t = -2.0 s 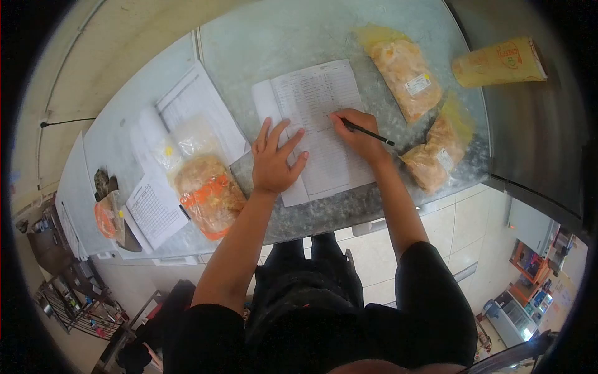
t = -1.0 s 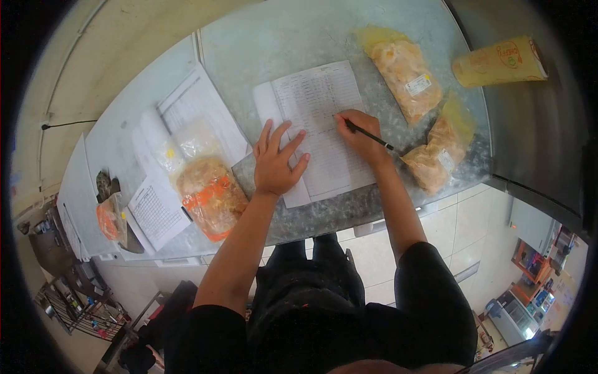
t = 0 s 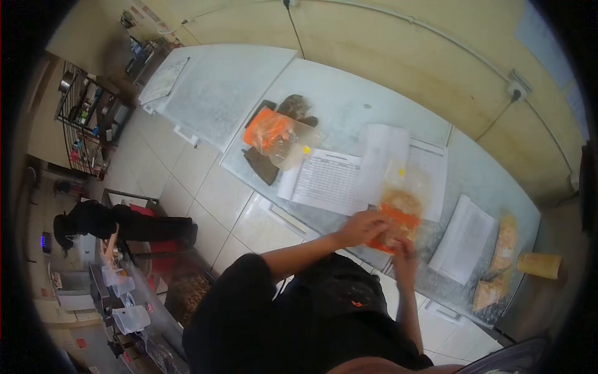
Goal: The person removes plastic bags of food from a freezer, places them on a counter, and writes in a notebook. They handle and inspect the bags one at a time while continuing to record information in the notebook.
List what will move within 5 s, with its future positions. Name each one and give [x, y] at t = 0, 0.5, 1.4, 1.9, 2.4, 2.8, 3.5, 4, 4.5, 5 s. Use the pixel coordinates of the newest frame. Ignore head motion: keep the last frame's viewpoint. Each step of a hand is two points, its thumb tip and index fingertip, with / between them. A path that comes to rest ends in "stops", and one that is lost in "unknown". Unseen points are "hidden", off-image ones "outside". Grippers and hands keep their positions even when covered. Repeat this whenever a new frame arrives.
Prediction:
black pen: [408, 202] [285, 125] hidden [531, 295] [536, 304] [539, 305] [537, 326] stops
orange Sagala bag of pinkish meat: [278, 137] [266, 128] [427, 121] [506, 148] [526, 150] [525, 142] [541, 160] [551, 166] [558, 181] [565, 165]
orange Sagala bag of brownish food: [400, 208] [399, 227] stops
left hand: [384, 227]/[388, 223] [234, 181]/[238, 181] [387, 231]/[408, 183] [455, 284]/[478, 210] [456, 319]/[495, 212] [464, 277]/[490, 192] [468, 290]/[499, 199] [473, 322]/[505, 209] [469, 349]/[518, 225] [477, 332]/[516, 201]
right hand: [398, 245]/[393, 241] [269, 134]/[271, 140] unknown

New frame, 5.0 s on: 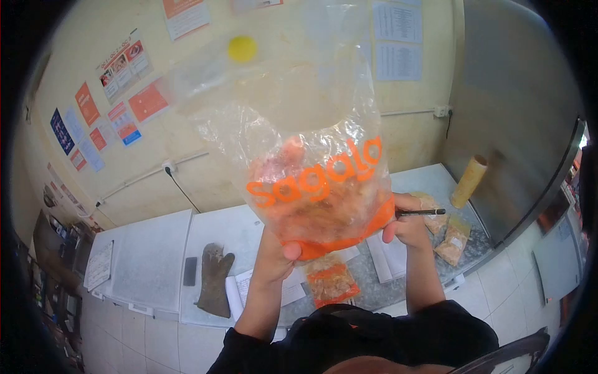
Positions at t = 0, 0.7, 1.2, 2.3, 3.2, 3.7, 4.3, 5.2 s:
black pen: [419, 212] [402, 216] [393, 218] [343, 303] [346, 299] [351, 287] [379, 269] [378, 281]
white logbook with printed tables: [388, 256] [388, 256] [388, 256] [388, 256] [388, 256] [388, 256] [388, 256] [395, 243]
orange Sagala bag of pinkish meat: [306, 154] [300, 173] [287, 179] [234, 235] stops
left hand: [292, 251]/[301, 197] [274, 227]/[308, 205] [277, 234]/[298, 206] [233, 241]/[237, 244] [300, 277]/[291, 261] [303, 274]/[282, 262] [368, 261]/[363, 259] [364, 235]/[369, 239]
right hand: [388, 241]/[369, 197] [364, 243]/[358, 201] [355, 245]/[352, 205] [340, 309]/[345, 304] [349, 303]/[349, 291] [349, 292]/[350, 284] [377, 277]/[384, 269] [379, 283]/[375, 268]

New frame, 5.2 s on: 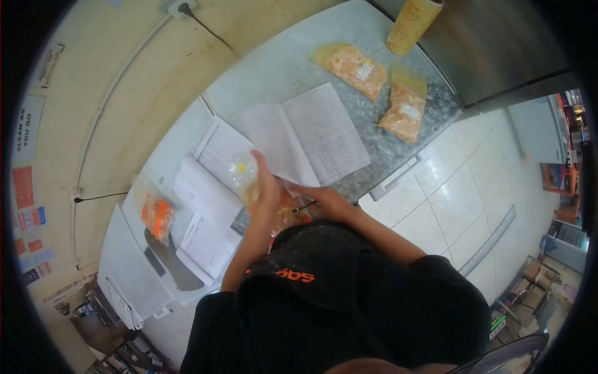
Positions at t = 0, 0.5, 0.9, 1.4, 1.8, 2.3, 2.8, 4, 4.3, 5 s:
black pen: [306, 206] [349, 160] [348, 162] [348, 164] [350, 166] [351, 167] [351, 167] [352, 167] [399, 127] [345, 119]
white logbook with printed tables: [313, 138] [300, 145] [299, 145] [300, 145] [300, 145] [300, 146] [300, 146] [318, 141] stops
left hand: [262, 149]/[275, 145] [266, 166]/[255, 156] [261, 172]/[243, 161] [260, 173]/[243, 161] [260, 174]/[244, 162] [260, 174]/[246, 160] [259, 175]/[246, 160] [290, 162]/[283, 143] [316, 139]/[310, 120] [306, 122]/[300, 108]
right hand: [309, 207]/[296, 189] [342, 168]/[350, 151] [343, 169]/[363, 148] [343, 169]/[362, 148] [347, 169]/[362, 149] [352, 168]/[362, 151] [352, 167]/[362, 151] [358, 167]/[360, 153] [383, 117]/[376, 113] [329, 108]/[328, 104]

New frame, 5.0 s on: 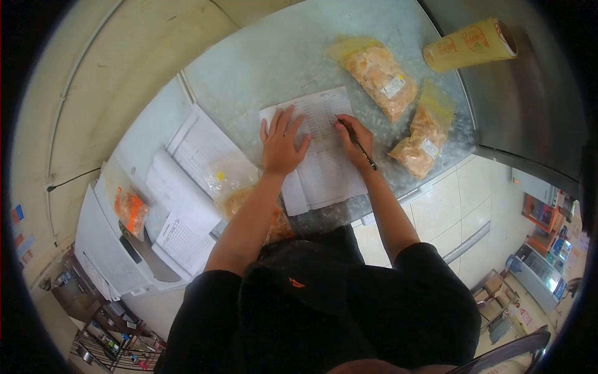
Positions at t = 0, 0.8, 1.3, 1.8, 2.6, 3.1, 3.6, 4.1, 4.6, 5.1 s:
black pen: [357, 143] [357, 152] [356, 151] [353, 154] [356, 154] [356, 154] [370, 147] [367, 149] [344, 156] [344, 155]
left hand: [308, 136]/[303, 116] [304, 135]/[301, 117] [304, 134]/[300, 118] [307, 136]/[303, 119] [307, 136]/[303, 119] [307, 136]/[303, 120] [303, 134]/[303, 119] [300, 133]/[302, 119] [306, 135]/[301, 118] [296, 131]/[300, 118]
right hand: [340, 124]/[340, 118] [330, 145]/[331, 139] [330, 145]/[331, 142] [328, 146]/[331, 144] [331, 143]/[335, 144] [333, 142]/[336, 142] [341, 136]/[342, 138] [340, 137]/[340, 135] [319, 147]/[320, 143] [320, 145]/[321, 142]

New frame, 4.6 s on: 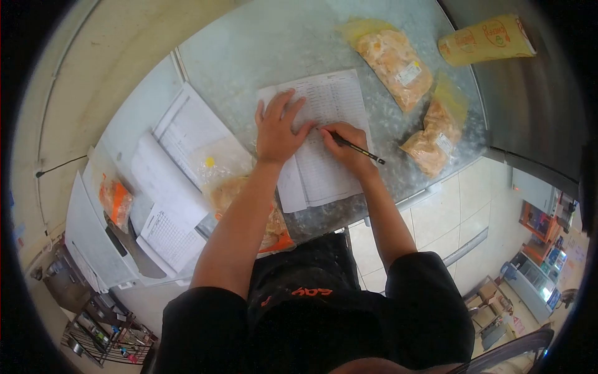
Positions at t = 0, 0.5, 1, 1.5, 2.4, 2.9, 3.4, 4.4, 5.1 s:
left hand: [309, 120]/[304, 101] [298, 115]/[303, 101] stops
right hand: [323, 134]/[325, 129] [324, 132]/[326, 129] [323, 132]/[325, 129] [325, 132]/[328, 130] [329, 129]/[332, 130] [323, 135]/[327, 134] [326, 135]/[329, 133] [329, 132]/[332, 132] [333, 127]/[334, 120]

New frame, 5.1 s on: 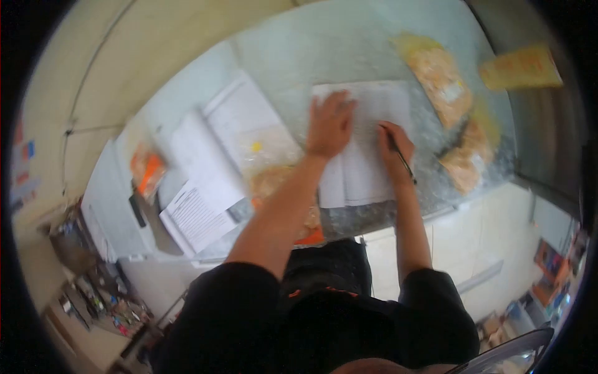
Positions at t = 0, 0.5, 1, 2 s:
black pen: [399, 154] [361, 130] [370, 137] [370, 137]
orange Sagala bag of pinkish meat: [146, 168] [146, 168] [153, 153] [145, 207]
orange Sagala bag of brownish food: [278, 187] [278, 187] [280, 194] [282, 305]
left hand: [350, 118]/[354, 104] [286, 142]/[287, 130] [126, 162]/[126, 169] [99, 220]/[106, 216]
right hand: [380, 131]/[382, 125] [328, 169]/[332, 149] [287, 175]/[303, 156] [317, 328]/[315, 320]

